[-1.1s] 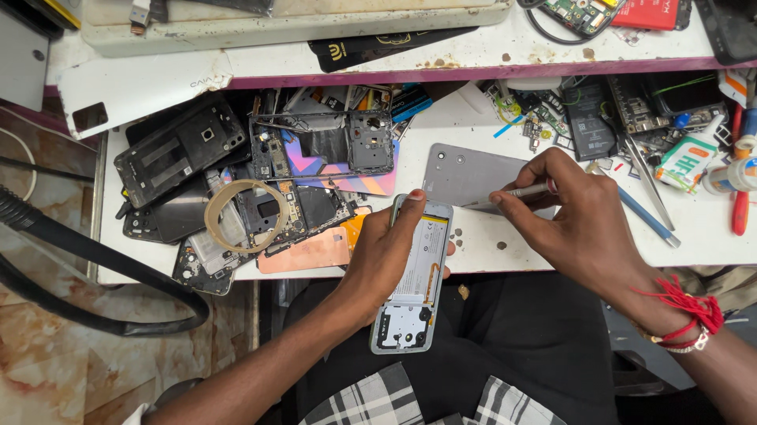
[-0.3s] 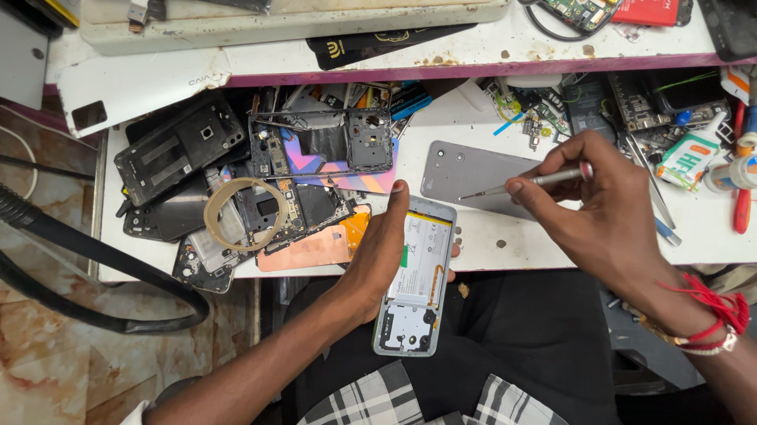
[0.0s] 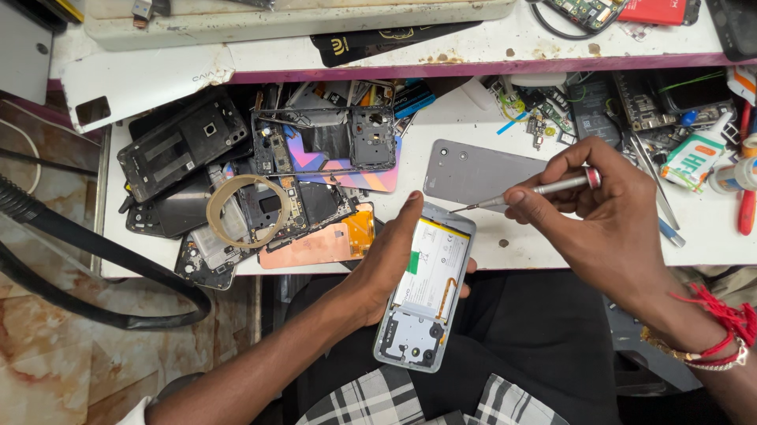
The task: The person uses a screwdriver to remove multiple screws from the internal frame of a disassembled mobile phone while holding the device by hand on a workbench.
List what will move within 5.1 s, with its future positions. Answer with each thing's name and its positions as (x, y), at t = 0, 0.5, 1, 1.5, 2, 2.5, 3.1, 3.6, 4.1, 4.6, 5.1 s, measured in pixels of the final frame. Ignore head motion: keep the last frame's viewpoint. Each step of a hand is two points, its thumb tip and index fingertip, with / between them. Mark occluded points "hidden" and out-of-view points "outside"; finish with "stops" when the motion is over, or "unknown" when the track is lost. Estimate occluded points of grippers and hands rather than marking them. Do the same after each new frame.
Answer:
silver precision screwdriver with red cap: (526, 194) (517, 199) (513, 200) (512, 200) (509, 207) (508, 219) (508, 226) (521, 222) (518, 220) (528, 196) (547, 175)
left hand: (413, 195)/(464, 231) (420, 199)/(469, 238) (420, 199)/(469, 238) (419, 198)/(469, 239) (422, 199)/(468, 240) (422, 199)/(469, 222) (424, 200)/(463, 236) (428, 190)/(467, 213) (436, 194)/(472, 221) (433, 194)/(464, 222) (445, 218)/(471, 243)
right hand: (522, 193)/(543, 179) (509, 202)/(533, 188) (508, 201)/(533, 188) (506, 203)/(531, 190) (499, 210)/(525, 198) (494, 227)/(525, 210) (496, 244)/(497, 234) (491, 249)/(511, 219) (487, 226)/(543, 220) (516, 191)/(556, 183) (537, 171)/(574, 163)

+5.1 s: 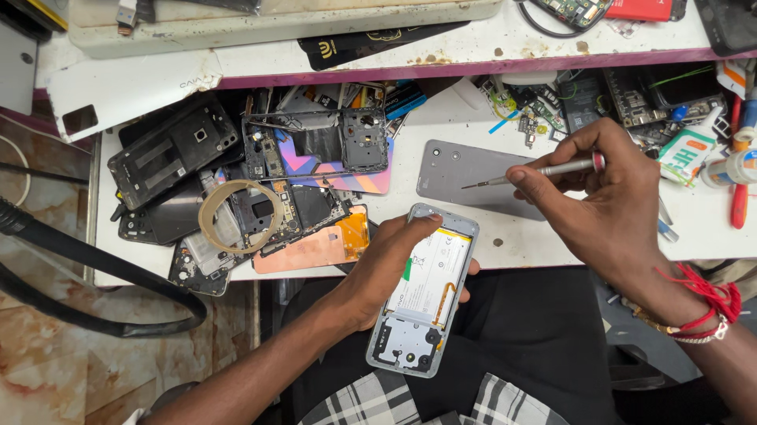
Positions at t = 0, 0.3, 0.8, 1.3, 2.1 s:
silver precision screwdriver with red cap: (533, 174) (527, 176) (503, 187) (514, 168) (500, 184)
left hand: (435, 218)/(461, 242) (431, 222)/(457, 243) (422, 221)/(443, 233) stops
right hand: (524, 169)/(559, 161) (515, 170)/(545, 161) (491, 191)/(514, 177) (505, 168)/(529, 155) (490, 185)/(514, 173)

